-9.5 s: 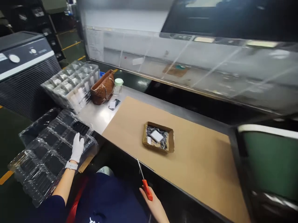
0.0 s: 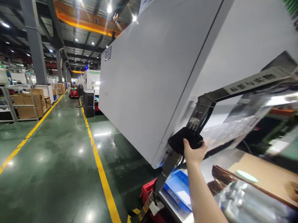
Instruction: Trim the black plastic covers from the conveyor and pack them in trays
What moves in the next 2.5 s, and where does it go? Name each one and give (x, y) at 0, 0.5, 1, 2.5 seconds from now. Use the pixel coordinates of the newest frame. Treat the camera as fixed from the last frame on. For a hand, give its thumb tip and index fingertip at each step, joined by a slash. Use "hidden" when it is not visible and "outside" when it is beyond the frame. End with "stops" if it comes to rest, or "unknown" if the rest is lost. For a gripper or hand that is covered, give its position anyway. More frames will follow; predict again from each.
black plastic parts with white string: (185, 140) (194, 145) (190, 127) (137, 191)
right hand: (184, 138)/(199, 139) (200, 130)/(201, 134) (202, 107)/(201, 113) (147, 178)/(142, 178)

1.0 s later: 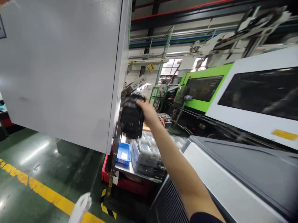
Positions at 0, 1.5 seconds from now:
black plastic parts with white string: (132, 116) (123, 198)
left hand: (93, 190)/(95, 187) (118, 201)/(118, 192)
right hand: (136, 101)/(133, 105) (125, 178)/(120, 182)

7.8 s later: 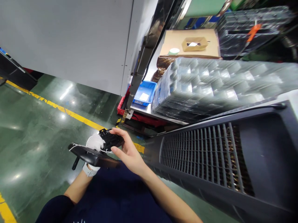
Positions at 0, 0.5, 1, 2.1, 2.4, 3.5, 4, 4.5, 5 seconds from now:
black plastic parts with white string: (99, 152) (101, 151) (115, 131) (117, 135) (128, 133) (136, 135) (162, 162) (151, 161) (146, 161)
right hand: (111, 147)/(112, 130) (120, 135)/(113, 124) (115, 124)/(118, 124) (123, 129)/(130, 131) (137, 127)/(142, 128) (148, 131)/(147, 129) (169, 165)/(171, 154) (170, 164)/(166, 153) (167, 162)/(165, 157)

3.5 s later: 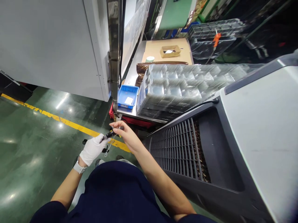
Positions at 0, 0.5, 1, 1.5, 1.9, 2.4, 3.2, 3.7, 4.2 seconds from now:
black plastic parts with white string: (109, 135) (112, 152) (110, 154) (108, 154) (109, 157) (111, 150) (104, 127) (115, 121) (149, 61)
right hand: (113, 129)/(114, 128) (120, 154)/(117, 144) (118, 153)/(112, 143) (117, 152)/(112, 147) (119, 154)/(108, 148) (117, 142)/(111, 132) (115, 140)/(111, 137) (120, 124)/(119, 130) (128, 4)/(123, 11)

